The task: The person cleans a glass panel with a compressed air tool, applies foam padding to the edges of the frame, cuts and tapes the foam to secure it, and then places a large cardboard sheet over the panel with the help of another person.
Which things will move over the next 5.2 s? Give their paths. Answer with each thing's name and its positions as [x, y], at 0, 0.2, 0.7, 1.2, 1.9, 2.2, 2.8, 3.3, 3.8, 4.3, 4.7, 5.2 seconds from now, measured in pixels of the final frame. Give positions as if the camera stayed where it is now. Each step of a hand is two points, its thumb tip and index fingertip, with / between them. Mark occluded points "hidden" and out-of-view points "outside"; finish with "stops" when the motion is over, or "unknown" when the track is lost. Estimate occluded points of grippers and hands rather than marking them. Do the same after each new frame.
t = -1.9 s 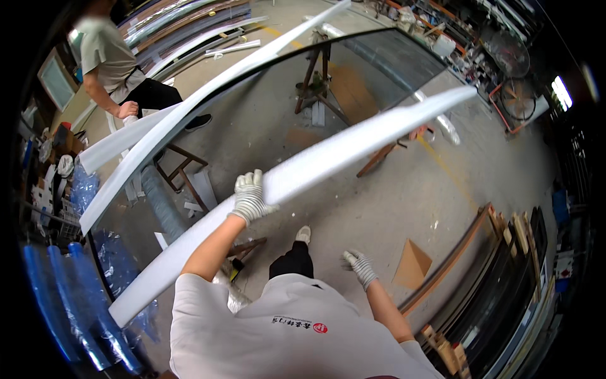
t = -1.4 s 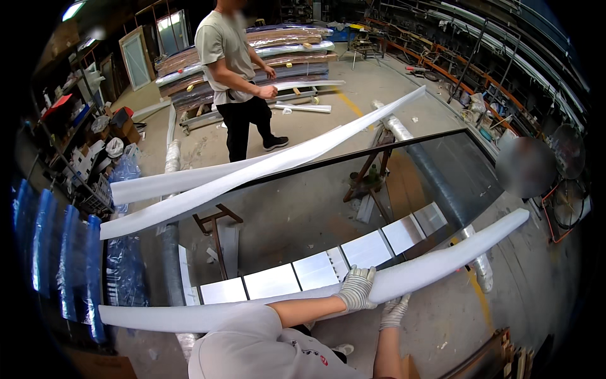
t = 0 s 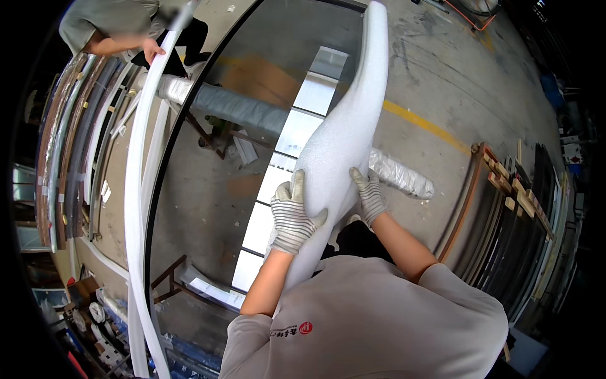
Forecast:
long white foam strip: [317, 208] [319, 197] [326, 151] [335, 140] [350, 115] [331, 132] [353, 109] [341, 122] [345, 122] [328, 149] [340, 133] [350, 113]
framed glass panel: [232, 180] [232, 180] [232, 180] [232, 180] [256, 92] [272, 79] [275, 66] [266, 74] [272, 78] [252, 96] [275, 77] [282, 61]
left hand: [323, 215]/[300, 173] [327, 198]/[311, 163] [356, 93]/[333, 77] [354, 93]/[330, 80] [359, 61]/[340, 54] [349, 95]/[343, 129] [365, 42]/[357, 64] [357, 46]/[351, 67] [359, 51]/[353, 69] [351, 68]/[348, 86] [357, 73]/[350, 92] [364, 63]/[354, 78]
right hand: [356, 167]/[356, 163] [340, 174]/[363, 171] [394, 83]/[382, 80] [399, 123]/[398, 128] outside/[352, 7] outside outside/[342, 3] outside/[342, 2] outside/[342, 12] [350, 11]/[353, 22] [351, 14]/[349, 25] [359, 11]/[354, 23]

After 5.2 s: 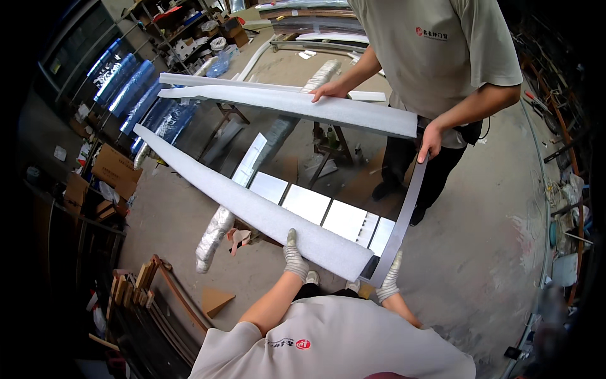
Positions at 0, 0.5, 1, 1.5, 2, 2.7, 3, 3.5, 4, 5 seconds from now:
long white foam strip: [229, 194] [230, 193] [238, 201] [173, 141] stops
framed glass panel: [275, 152] [275, 147] [270, 159] [204, 116] stops
left hand: [293, 230]/[297, 229] [300, 233]/[306, 236] [304, 239]/[310, 244] [236, 295]/[243, 298] [193, 284]/[201, 285] [163, 283]/[167, 290] [151, 280]/[155, 284] [130, 191]/[132, 193] [129, 190]/[129, 193] [150, 116]/[153, 116]
right hand: [399, 250]/[382, 244] [397, 254]/[390, 251] [451, 233]/[428, 214] [266, 251]/[267, 247] [222, 250]/[214, 236] [167, 206]/[169, 202] [134, 197]/[135, 194] [147, 156]/[149, 154] [141, 113]/[144, 107] [143, 124]/[146, 119]

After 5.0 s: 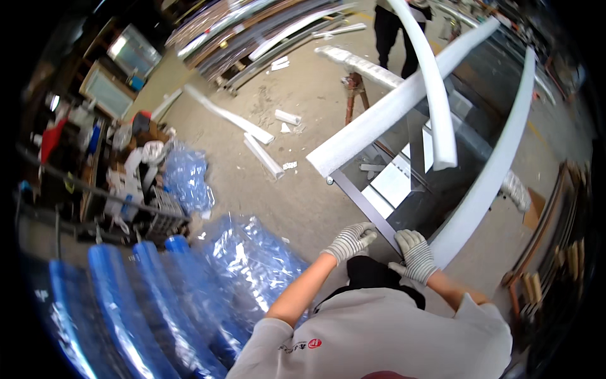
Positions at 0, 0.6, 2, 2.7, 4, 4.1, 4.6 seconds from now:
short white foam strip: [438, 118] [438, 118] [338, 209] [362, 229] [350, 225] [355, 228] [334, 212]
knife with green strap: hidden hidden hidden hidden [506, 242] [506, 230] [306, 162]
left hand: [373, 235]/[371, 229] [342, 187]/[344, 181] [267, 174]/[277, 168] [290, 157]/[301, 155] [294, 188]/[292, 195] [305, 190]/[301, 196] [304, 182]/[304, 186]
right hand: [394, 265]/[399, 235] [431, 203]/[463, 177] [392, 311]/[407, 299] [402, 293]/[428, 290] [518, 236]/[512, 236] [518, 220]/[511, 225] [302, 160]/[300, 156]

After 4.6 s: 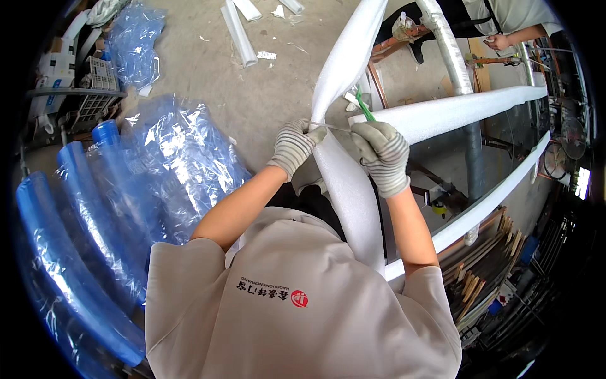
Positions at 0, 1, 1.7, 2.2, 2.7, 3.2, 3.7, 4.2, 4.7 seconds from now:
short white foam strip: [350, 194] [343, 185] [371, 228] [366, 233] [361, 210] [359, 194] [361, 203] [355, 198] [358, 197]
knife with green strap: [355, 131] [380, 120] [432, 198] stops
left hand: [322, 132]/[315, 132] [296, 152]/[298, 153] [343, 187]/[345, 171] [351, 222]/[353, 180] [335, 137]/[326, 138] [361, 131]/[356, 114] [362, 128]/[357, 118] [354, 113]/[355, 109] [349, 97]/[351, 98]
right hand: [360, 135]/[361, 128] [384, 139]/[380, 134] [427, 215]/[442, 206] [364, 241]/[359, 203] [364, 156]/[387, 154] [360, 155]/[379, 152] [356, 237]/[364, 219] [353, 249]/[360, 246] [359, 273]/[366, 270]

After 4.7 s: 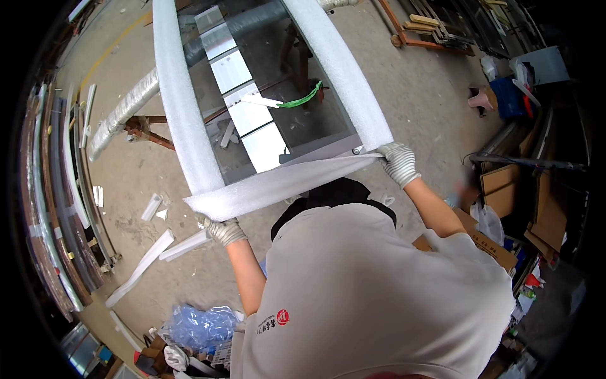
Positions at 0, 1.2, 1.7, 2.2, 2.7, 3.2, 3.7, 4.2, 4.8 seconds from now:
short white foam strip: [284, 185] [292, 168] [298, 181] [283, 197] [284, 200] [286, 184] [292, 171] [316, 166] [325, 156]
tape dispenser with yellow tape: hidden hidden [311, 46] [311, 46] [311, 53] [341, 39] outside [431, 88] [392, 124]
left hand: [195, 211]/[200, 197] [195, 201]/[185, 198] [316, 213]/[305, 216] [339, 166]/[336, 168] [342, 166]/[337, 172] [346, 160]/[338, 166] [362, 161]/[355, 170] [381, 106]/[393, 107] [323, 149]/[306, 169]
right hand: [384, 162]/[381, 153] [371, 125]/[364, 125] [365, 150]/[345, 151] [352, 113]/[346, 118] [314, 53]/[316, 56] [336, 34]/[336, 38] [465, 7]/outside [448, 75]/[421, 90] [400, 124]/[400, 125]

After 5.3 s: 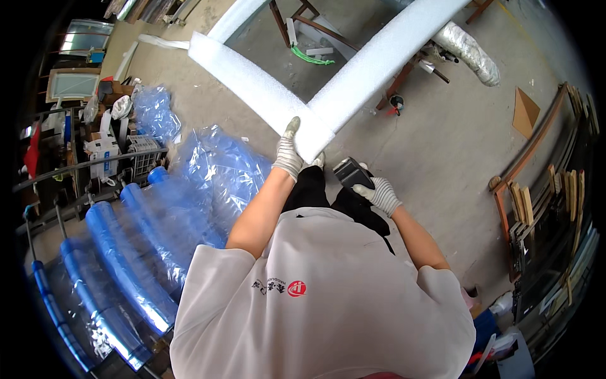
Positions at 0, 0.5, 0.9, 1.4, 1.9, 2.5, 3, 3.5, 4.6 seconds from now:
short white foam strip: [258, 90] [245, 82] [245, 78] [204, 59] [214, 51] [180, 43] [188, 41] [200, 55] [201, 59]
knife with green strap: [293, 40] [293, 40] [293, 40] [293, 40] [302, 38] [243, 40] [199, 65] [230, 39] [200, 33]
tape dispenser with yellow tape: [354, 176] [348, 171] [382, 147] [450, 99] [288, 64] stops
small white foam offcut: hidden hidden hidden hidden hidden hidden [195, 47] [204, 52] [175, 49]
left hand: [298, 119]/[305, 118] [292, 118]/[303, 125] [308, 130]/[319, 148] [221, 68]/[201, 34] [215, 56]/[214, 51] [214, 46]/[219, 46] [219, 45]/[220, 46] [233, 43]/[234, 46] [180, 49]/[184, 52]
right hand: [353, 188]/[359, 185] [330, 159]/[342, 159] [350, 146]/[358, 152] [357, 60]/[375, 56] [302, 32]/[313, 20] [244, 36]/[248, 39] [195, 65]/[199, 67] [227, 43]/[234, 43] [204, 27]/[211, 32]

